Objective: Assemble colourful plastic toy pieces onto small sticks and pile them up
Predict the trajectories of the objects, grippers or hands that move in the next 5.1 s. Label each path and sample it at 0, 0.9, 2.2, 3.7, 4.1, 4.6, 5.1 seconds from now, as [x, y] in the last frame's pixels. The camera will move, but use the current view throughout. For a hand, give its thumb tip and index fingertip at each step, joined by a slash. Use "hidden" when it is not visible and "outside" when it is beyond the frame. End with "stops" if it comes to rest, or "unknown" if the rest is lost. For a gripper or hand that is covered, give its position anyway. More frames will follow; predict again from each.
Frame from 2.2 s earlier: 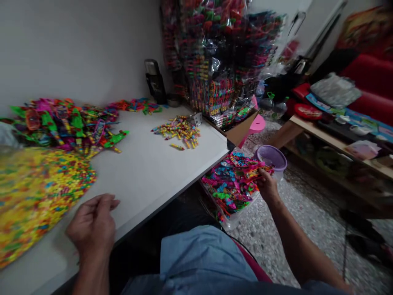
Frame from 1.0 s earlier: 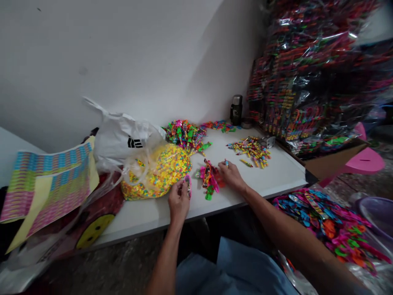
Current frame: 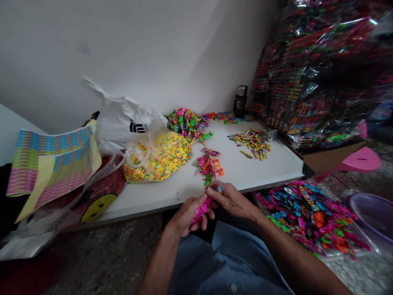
pink plastic toy piece: [201, 211] [178, 201] [183, 207] hidden hidden hidden hidden
orange plastic toy piece: hidden hidden hidden hidden hidden [179, 169] [186, 179]
small blue-tipped stick: [219, 190] [211, 208] [208, 222] hidden hidden hidden hidden
small blue-tipped stick: hidden hidden hidden [246, 154] [234, 163] [214, 178] [200, 187]
left hand: [206, 193]/[216, 205] [167, 186]/[172, 193] [175, 193]/[182, 200] unknown
right hand: [212, 191]/[211, 196] [204, 210]/[201, 216] [205, 224]/[203, 227] [244, 154]/[247, 155] [234, 159]/[235, 167] [216, 181]/[212, 183] [202, 192]/[198, 192]

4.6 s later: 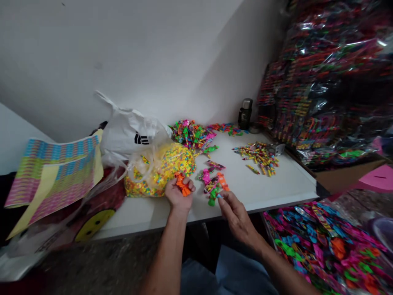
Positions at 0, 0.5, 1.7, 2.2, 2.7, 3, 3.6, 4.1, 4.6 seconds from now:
orange plastic toy piece: [182, 184] [190, 196] [192, 199] [197, 186] hidden hidden hidden hidden hidden
pink plastic toy piece: hidden hidden hidden hidden [211, 184] [211, 184] [204, 173] [200, 193] [197, 212]
small blue-tipped stick: [220, 197] [205, 207] [208, 213] [208, 195] hidden hidden hidden hidden hidden
small yellow stick: [252, 170] [252, 170] [252, 170] [252, 170] [252, 170] [250, 174] [244, 182] [236, 190] [220, 220]
left hand: [178, 179]/[183, 177] [184, 177]/[186, 180] [197, 190]/[194, 190] [191, 175]/[194, 174] [193, 184]/[189, 182] [202, 180]/[200, 181] [206, 179]/[205, 181] [203, 195]/[205, 187] [190, 194]/[195, 193]
right hand: [222, 201]/[218, 202] [207, 214]/[203, 213] [209, 219]/[207, 221] [211, 199]/[210, 201] [212, 148]/[215, 140] [249, 165]/[252, 167] [249, 185]/[247, 184] [237, 194]/[235, 194] [223, 226]/[220, 227]

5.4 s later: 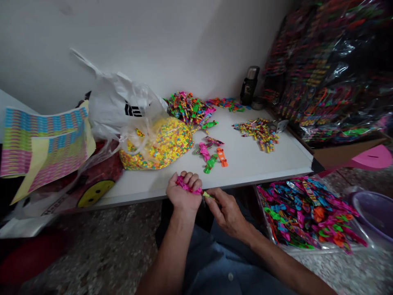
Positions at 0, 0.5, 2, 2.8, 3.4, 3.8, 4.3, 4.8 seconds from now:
green plastic toy piece: [211, 163] [211, 163] [210, 159] [211, 181] [183, 182] [188, 183] [188, 184] [191, 187]
small patterned stick: hidden hidden hidden [222, 161] [207, 188] [204, 191] [205, 193] [206, 196]
left hand: [178, 172]/[182, 179] [183, 174]/[187, 180] [214, 165]/[207, 164] [212, 173]/[221, 176] [172, 167]/[178, 173] [175, 169]/[181, 175] [175, 170]/[182, 178] [180, 171]/[186, 179]
right hand: [208, 203]/[205, 199] [210, 204]/[207, 203] [245, 134]/[245, 133] [217, 165]/[220, 172] [210, 195]/[207, 195] [207, 198]/[204, 197] [207, 199]/[205, 201] [208, 201]/[206, 204]

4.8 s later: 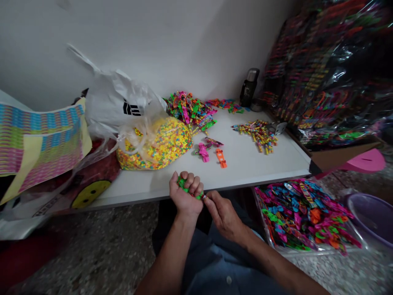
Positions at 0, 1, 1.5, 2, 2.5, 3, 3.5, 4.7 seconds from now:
pink plastic toy piece: [203, 152] [203, 152] [200, 147] [212, 167] [197, 177] [188, 180] [192, 182] hidden
small pink-tipped stick: hidden hidden [249, 143] [235, 154] [217, 169] [205, 190] [206, 191] hidden
left hand: [179, 172]/[184, 180] [192, 155]/[191, 156] [207, 151]/[203, 154] [221, 177]/[218, 182] [195, 165]/[205, 166] [175, 167]/[182, 172] [181, 167]/[186, 174] [215, 149]/[213, 153]
right hand: [207, 202]/[205, 205] [247, 135]/[251, 135] [249, 144]/[249, 146] [218, 164]/[217, 169] [218, 173]/[214, 169] [208, 196]/[204, 193] [209, 196]/[206, 198] [219, 161]/[219, 159]

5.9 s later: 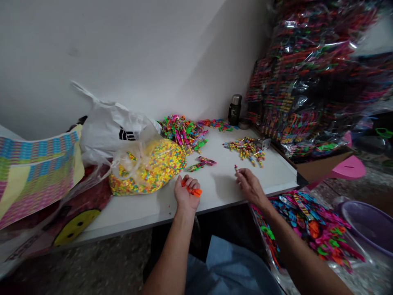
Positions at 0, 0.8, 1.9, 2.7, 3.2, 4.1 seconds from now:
green plastic toy piece: [195, 167] [195, 167] [195, 167] [185, 174] [177, 180] [183, 197]
small pale patterned stick: [237, 170] [205, 201] [204, 203] hidden hidden hidden
small light blue stick: hidden hidden hidden hidden [218, 163] [198, 207]
left hand: [182, 175]/[187, 178] [176, 176]/[182, 183] [177, 178]/[187, 185] [204, 167]/[203, 164] [174, 172]/[182, 172] [174, 183]/[177, 188]
right hand: [239, 175]/[237, 175] [209, 207]/[204, 206] [208, 209]/[203, 204] [233, 148]/[233, 147] [223, 166]/[220, 168] [203, 215]/[198, 208]

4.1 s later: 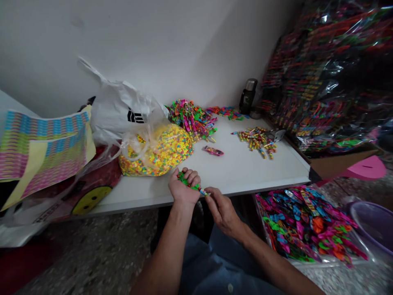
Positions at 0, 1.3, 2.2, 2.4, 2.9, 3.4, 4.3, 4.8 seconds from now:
pink plastic toy piece: [213, 151] [216, 150] [195, 156] [194, 163] [195, 168] [194, 171] [195, 177] [198, 177]
small blue stick with dark tip: [235, 133] [235, 131] [211, 172] [207, 176] [208, 180] [207, 182] [207, 188] [207, 187]
left hand: [180, 168]/[183, 173] [210, 158]/[217, 149] [190, 149]/[194, 149] [194, 154]/[195, 154] [197, 162]/[196, 159] [199, 166]/[195, 164] [189, 159]/[191, 165] [193, 159]/[192, 168]
right hand: [208, 200]/[203, 193] [236, 133]/[234, 128] [216, 178]/[212, 177] [211, 182]/[207, 180] [211, 186]/[208, 183] [211, 190]/[208, 184] [211, 194]/[208, 191] [210, 194]/[207, 192]

